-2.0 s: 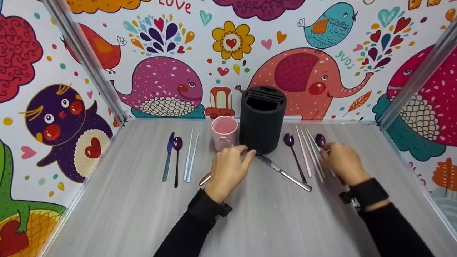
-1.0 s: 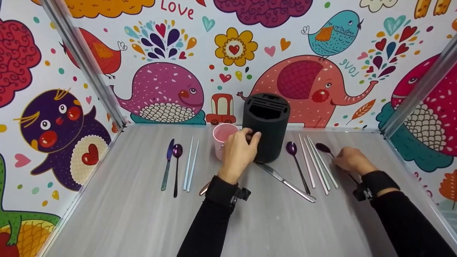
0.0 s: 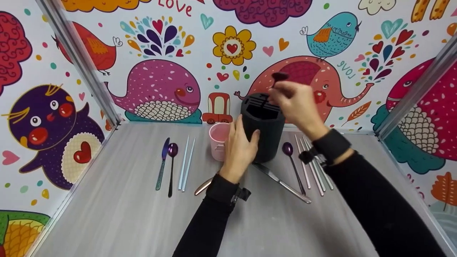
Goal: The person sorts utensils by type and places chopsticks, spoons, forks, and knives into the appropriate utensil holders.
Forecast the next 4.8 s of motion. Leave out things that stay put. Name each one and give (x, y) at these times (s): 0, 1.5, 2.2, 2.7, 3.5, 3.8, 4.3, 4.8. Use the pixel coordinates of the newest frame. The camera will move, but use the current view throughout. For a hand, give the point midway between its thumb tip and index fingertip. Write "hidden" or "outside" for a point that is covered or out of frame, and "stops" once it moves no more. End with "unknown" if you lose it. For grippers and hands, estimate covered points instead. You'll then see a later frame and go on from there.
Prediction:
purple metal spoon: (269, 96) (257, 109) hidden hidden hidden hidden hidden hidden
pale green chopstick: (321, 165) (321, 165) (321, 165) (321, 165) (319, 140) (329, 117) (323, 77) (291, 97)
right hand: (269, 93) (254, 109) (292, 117) (318, 168) (318, 150) (323, 123) (315, 82) (286, 100)

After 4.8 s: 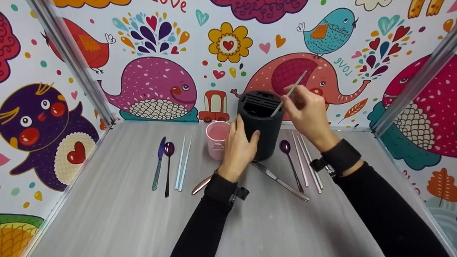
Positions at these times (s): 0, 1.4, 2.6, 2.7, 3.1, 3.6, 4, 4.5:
pale green chopstick: (288, 94) (278, 107) stops
pale green chopstick: (311, 162) (311, 162) (336, 134) (337, 127) (337, 102) (293, 104) (287, 104) (280, 102)
right hand: (283, 98) (302, 145) (333, 131) (339, 122) (329, 103) (288, 107) (280, 112) (279, 119)

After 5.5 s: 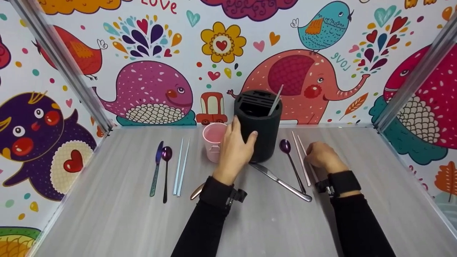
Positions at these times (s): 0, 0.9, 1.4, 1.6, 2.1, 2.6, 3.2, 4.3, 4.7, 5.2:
pink chopstick: (306, 154) (319, 112) (326, 100) (330, 97) (291, 100) (284, 103) (275, 104) stops
purple metal spoon: (293, 164) (293, 164) (293, 164) (293, 164) (293, 164) (293, 164) (293, 164) (293, 164) (292, 163) (290, 151)
right hand: (308, 161) (316, 116) (323, 103) (325, 100) (289, 105) (281, 109) (275, 118) (293, 164) (293, 164) (286, 151)

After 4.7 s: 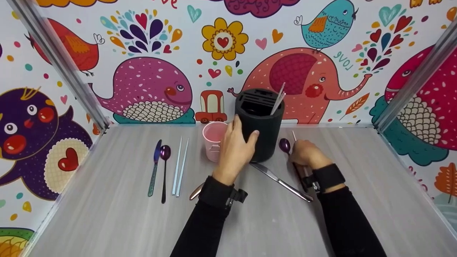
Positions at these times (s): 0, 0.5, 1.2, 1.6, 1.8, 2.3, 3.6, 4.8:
purple metal spoon: (293, 163) (292, 151) (308, 104) (266, 87) (255, 88) (244, 90) (238, 98) (238, 98)
right hand: (294, 165) (287, 151) (304, 107) (266, 89) (254, 89) (241, 101) (278, 124) (289, 194)

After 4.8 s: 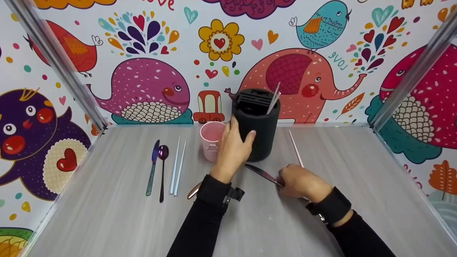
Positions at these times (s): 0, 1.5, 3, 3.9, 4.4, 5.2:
silver table knife: (276, 182) (259, 149) (212, 126) (218, 118) stops
left hand: (243, 125) (211, 126) (209, 141) (210, 143) (205, 135) (242, 126)
right hand: (286, 192) (256, 164) (213, 142) (221, 149) (273, 151) (297, 159)

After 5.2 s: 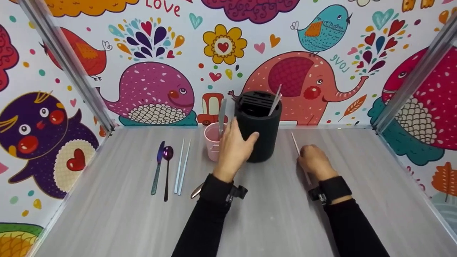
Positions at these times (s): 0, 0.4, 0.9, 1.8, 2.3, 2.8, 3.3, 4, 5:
pink chopstick: (300, 154) (297, 152) (300, 126) (288, 87) (278, 97) (277, 101) stops
left hand: (245, 127) (241, 127) (244, 128) (243, 126) (244, 126) (243, 127) (243, 127) (244, 126) (212, 178)
right hand: (300, 160) (297, 159) (295, 134) (284, 92) (272, 109) (269, 116) (274, 121) (283, 135) (274, 150)

